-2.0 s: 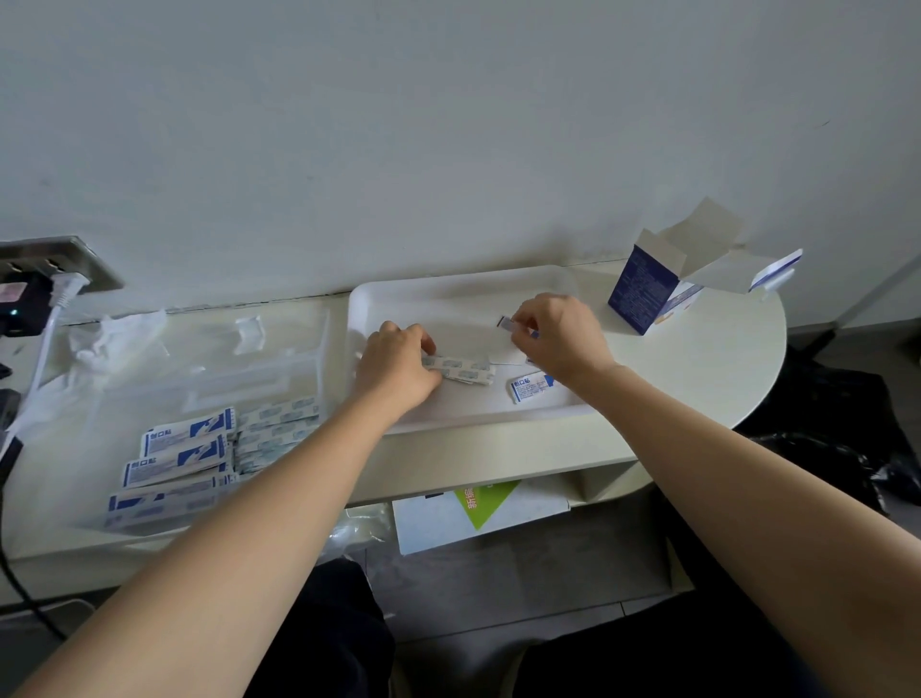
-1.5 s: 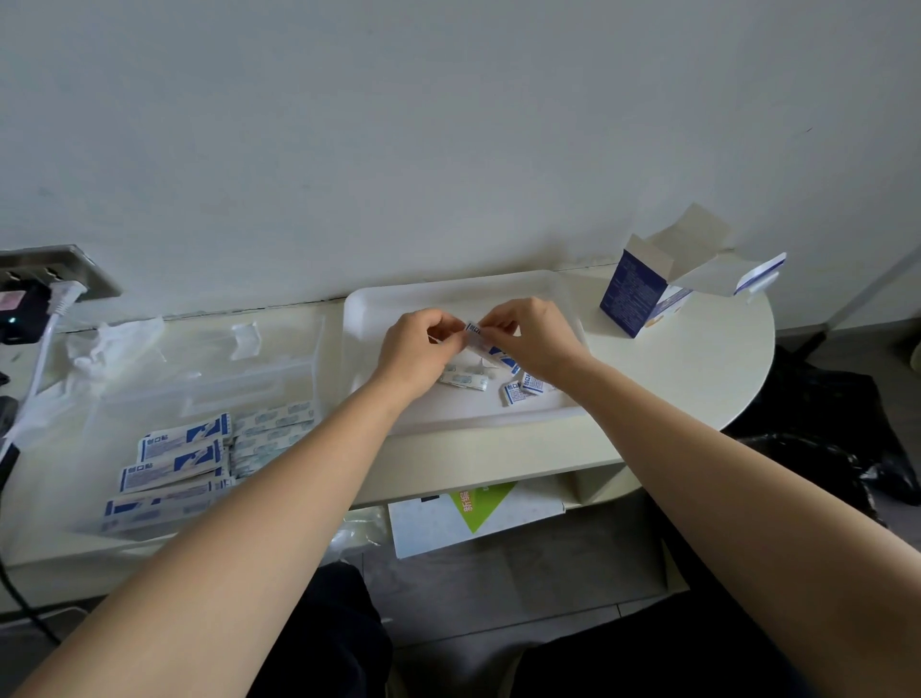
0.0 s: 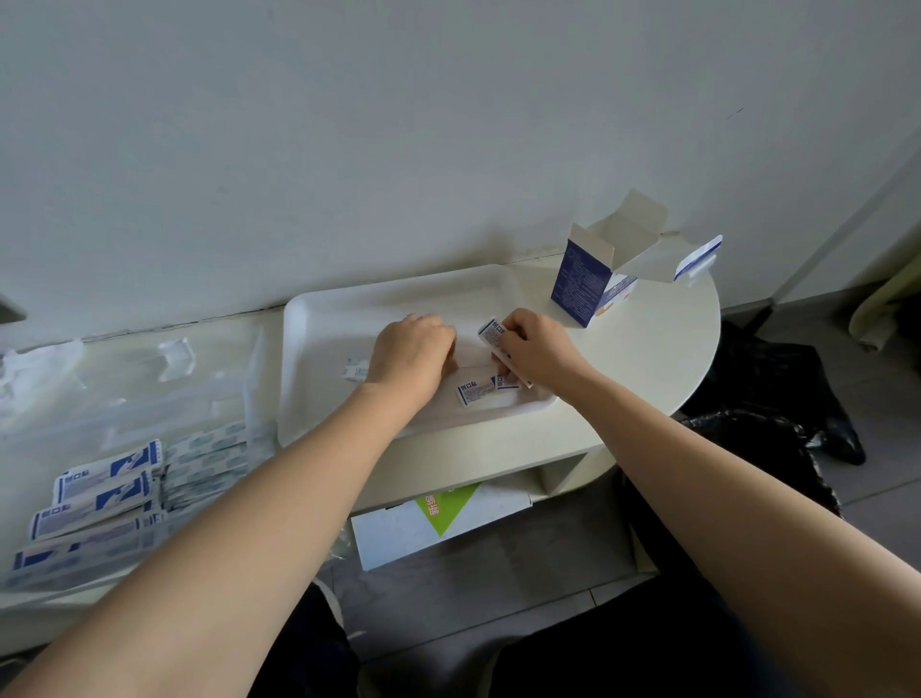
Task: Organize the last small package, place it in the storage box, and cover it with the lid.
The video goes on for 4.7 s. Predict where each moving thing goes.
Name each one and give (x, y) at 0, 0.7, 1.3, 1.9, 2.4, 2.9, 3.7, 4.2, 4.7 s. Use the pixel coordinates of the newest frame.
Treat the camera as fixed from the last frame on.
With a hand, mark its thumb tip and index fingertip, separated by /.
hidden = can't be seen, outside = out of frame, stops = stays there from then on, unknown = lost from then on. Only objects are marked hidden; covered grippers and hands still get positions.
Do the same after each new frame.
blue and white bandage packets: (501, 345) (463, 326) (474, 318) (459, 323) (480, 378) (484, 376) (466, 366) (443, 340) (235, 367)
pale green patterned bandage packet: (360, 370) (360, 370) (360, 370) (406, 381) (416, 384) (415, 381) (390, 378) stops
left hand: (451, 358)/(445, 350) (428, 337)/(421, 345) (432, 352)/(429, 343) (428, 376)/(416, 361) (427, 390)/(421, 366) (419, 389)/(418, 365) (443, 375)/(448, 364) (420, 339)/(418, 341) (178, 374)/(190, 360)
right hand: (505, 333)/(502, 343) (458, 332)/(466, 338) (480, 312)/(490, 318) (470, 328)/(472, 302) (489, 389)/(471, 365) (484, 386)/(485, 361) (496, 359)/(486, 354) (479, 333)/(474, 333) (290, 363)/(279, 356)

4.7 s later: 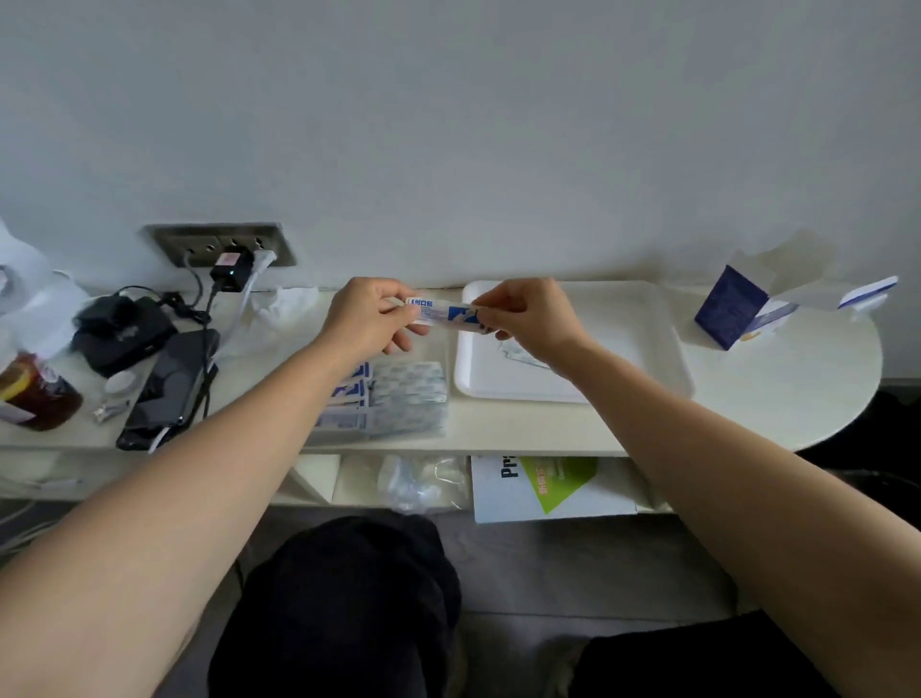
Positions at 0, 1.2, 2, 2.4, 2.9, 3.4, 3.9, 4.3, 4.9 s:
blue and white bandage packets: (445, 314) (324, 372) (343, 373) stops
pale green patterned bandage packet: (524, 355) (524, 355) (524, 355) (524, 355) (529, 354) (534, 352) (531, 362) (533, 364) (457, 319)
left hand: (415, 308)/(421, 301) (285, 362)/(282, 350) (324, 374)/(331, 363) (322, 384)/(331, 369) (393, 322)/(401, 327) (506, 340)/(512, 317) (512, 351)/(516, 337) (510, 347)/(520, 348) (433, 306)/(439, 311)
right hand: (486, 317)/(478, 311) (357, 369)/(366, 358) (378, 371)/(374, 376) (370, 379)/(371, 385) (472, 313)/(450, 314) (551, 361)/(554, 342) (542, 371)/(548, 348) (557, 368)/(553, 358) (483, 317)/(481, 311)

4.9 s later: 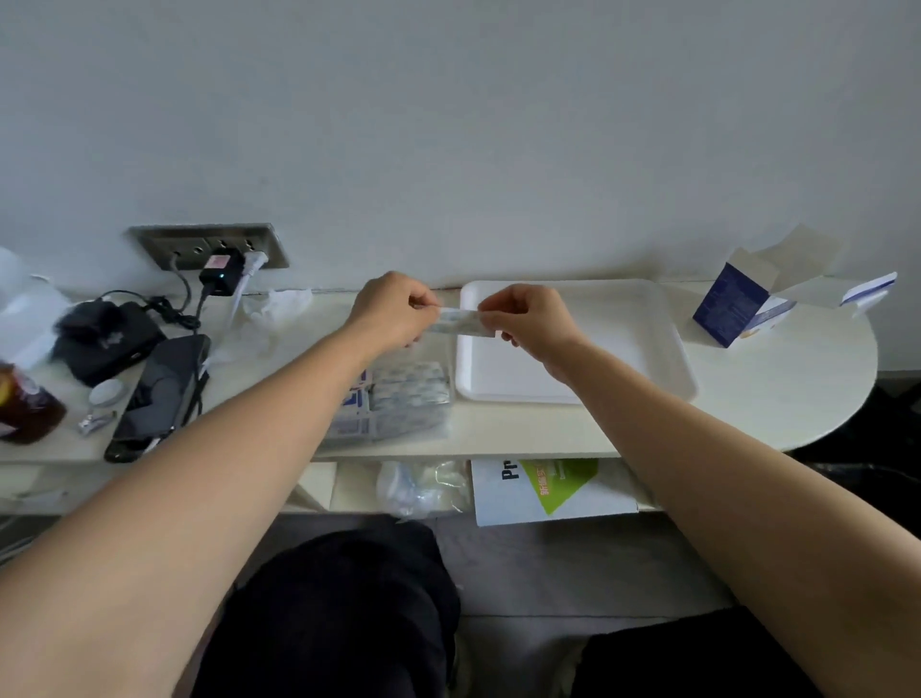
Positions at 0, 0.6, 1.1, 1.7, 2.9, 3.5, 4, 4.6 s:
pale green patterned bandage packet: (458, 321) (420, 376) (418, 376) (418, 376) hidden hidden hidden hidden
clear plastic storage box lid: (370, 320) (370, 320) (370, 320) (367, 322) (363, 340) (369, 326) (368, 326) (341, 334)
left hand: (435, 309)/(441, 314) (399, 398)/(394, 397) (405, 378)/(403, 384) (286, 364)/(296, 356) (310, 364)/(311, 400) (309, 334)/(316, 371) (308, 340)/(265, 339) (481, 320)/(478, 300)
right hand: (486, 319)/(484, 313) (438, 357)/(434, 352) (444, 356)/(439, 350) (443, 326)/(448, 324) (409, 368)/(442, 386) (358, 386)/(351, 315) (353, 380)/(356, 309) (562, 308)/(563, 280)

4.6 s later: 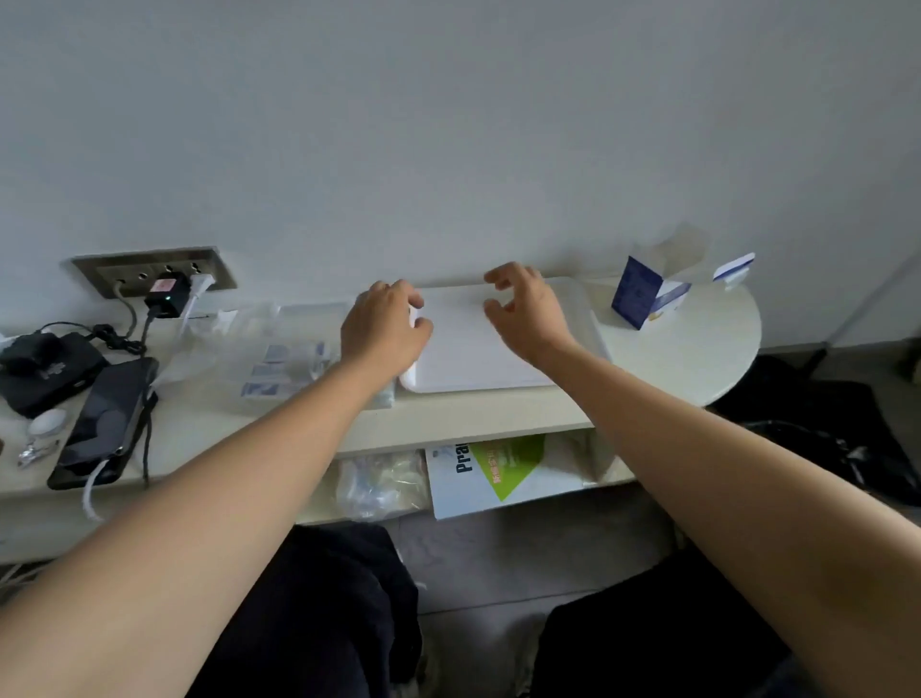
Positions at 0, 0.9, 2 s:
open blue and white cardboard box: (653, 286) (618, 263) (855, 419)
left hand: (419, 315)/(416, 299) (569, 330)/(533, 273) (790, 431)/(765, 390)
right hand: (489, 299)/(490, 276) (643, 294)/(625, 297) (844, 409)/(906, 380)

